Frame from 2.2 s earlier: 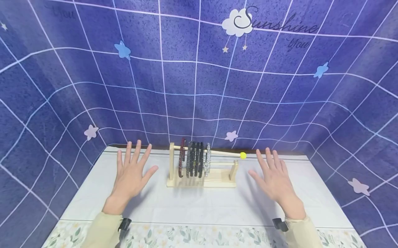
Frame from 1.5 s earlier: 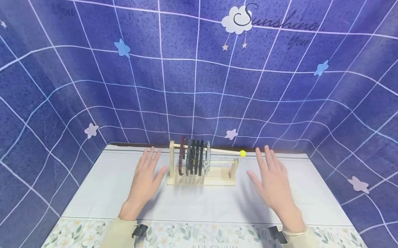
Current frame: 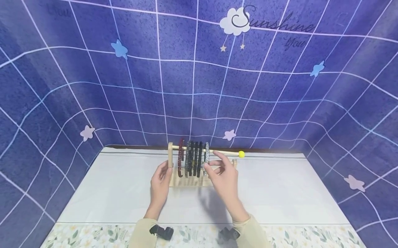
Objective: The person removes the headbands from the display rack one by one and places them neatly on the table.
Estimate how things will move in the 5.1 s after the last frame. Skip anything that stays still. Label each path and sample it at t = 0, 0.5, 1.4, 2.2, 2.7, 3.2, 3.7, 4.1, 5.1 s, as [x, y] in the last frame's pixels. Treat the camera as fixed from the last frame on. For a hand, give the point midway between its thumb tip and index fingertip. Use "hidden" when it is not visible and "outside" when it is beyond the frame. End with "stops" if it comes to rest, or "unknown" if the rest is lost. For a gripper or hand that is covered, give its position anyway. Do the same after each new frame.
silver and black toothed headband: [207, 157] [207, 157] [211, 156] [221, 151] [225, 149] [232, 147] [246, 145] [253, 146] [255, 156]
right hand: [204, 158] [203, 157] [208, 157] [221, 150] [226, 147] [236, 145] [249, 143] [255, 144] [258, 165]

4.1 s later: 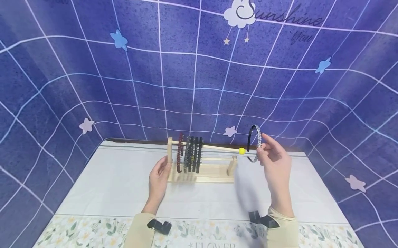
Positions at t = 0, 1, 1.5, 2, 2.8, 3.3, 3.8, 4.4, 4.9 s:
silver and black toothed headband: [254, 143] [256, 154] [253, 162] [251, 165] [248, 171] stops
right hand: [257, 142] [259, 162] [258, 171] [257, 176] [254, 182] [254, 183] [255, 175] [249, 164] [232, 167]

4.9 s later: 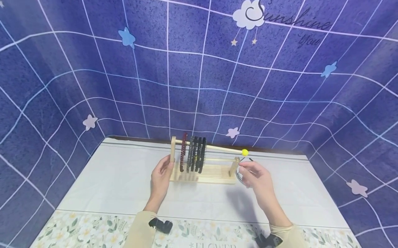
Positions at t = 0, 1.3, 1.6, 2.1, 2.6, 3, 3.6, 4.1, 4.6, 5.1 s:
black toothed headband: [202, 155] [202, 155] [202, 155] [203, 156] [205, 156] [208, 151] [212, 146] [215, 144] [221, 143] [230, 141]
right hand: [235, 168] [201, 161] [198, 160] [198, 161] [201, 159] [205, 156] [211, 153] [214, 152] [222, 151] [230, 150]

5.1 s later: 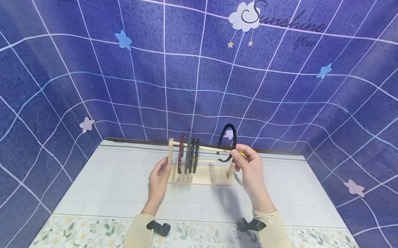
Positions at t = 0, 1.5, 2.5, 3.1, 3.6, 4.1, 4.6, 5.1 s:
black toothed headband: [228, 143] [251, 145] [266, 155] [272, 160] [279, 165] [281, 168] [281, 170] [278, 175]
right hand: [228, 151] [253, 154] [264, 166] [273, 171] [282, 176] [286, 179] [288, 182] [285, 185]

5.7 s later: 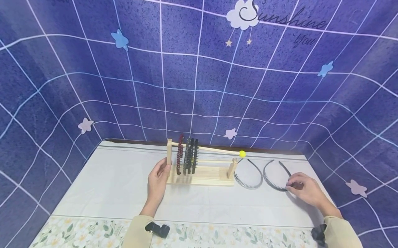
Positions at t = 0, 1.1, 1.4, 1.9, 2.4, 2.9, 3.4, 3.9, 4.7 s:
right hand: [282, 187] [282, 186] [284, 181] [282, 173] [267, 171] [250, 170] [232, 171] [216, 170] [198, 163]

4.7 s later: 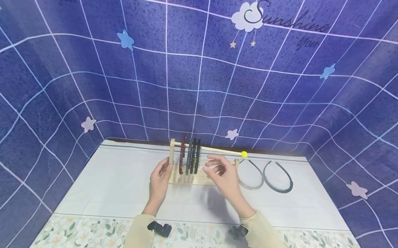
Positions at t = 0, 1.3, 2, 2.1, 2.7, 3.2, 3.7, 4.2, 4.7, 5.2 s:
black toothed headband: [198, 156] [199, 156] [206, 151] [207, 149] [212, 148] [215, 148] [223, 146] [233, 144] [242, 144] [250, 145]
right hand: [201, 163] [195, 156] [204, 152] [205, 151] [212, 149] [216, 149] [223, 147] [234, 147] [244, 146] [252, 148]

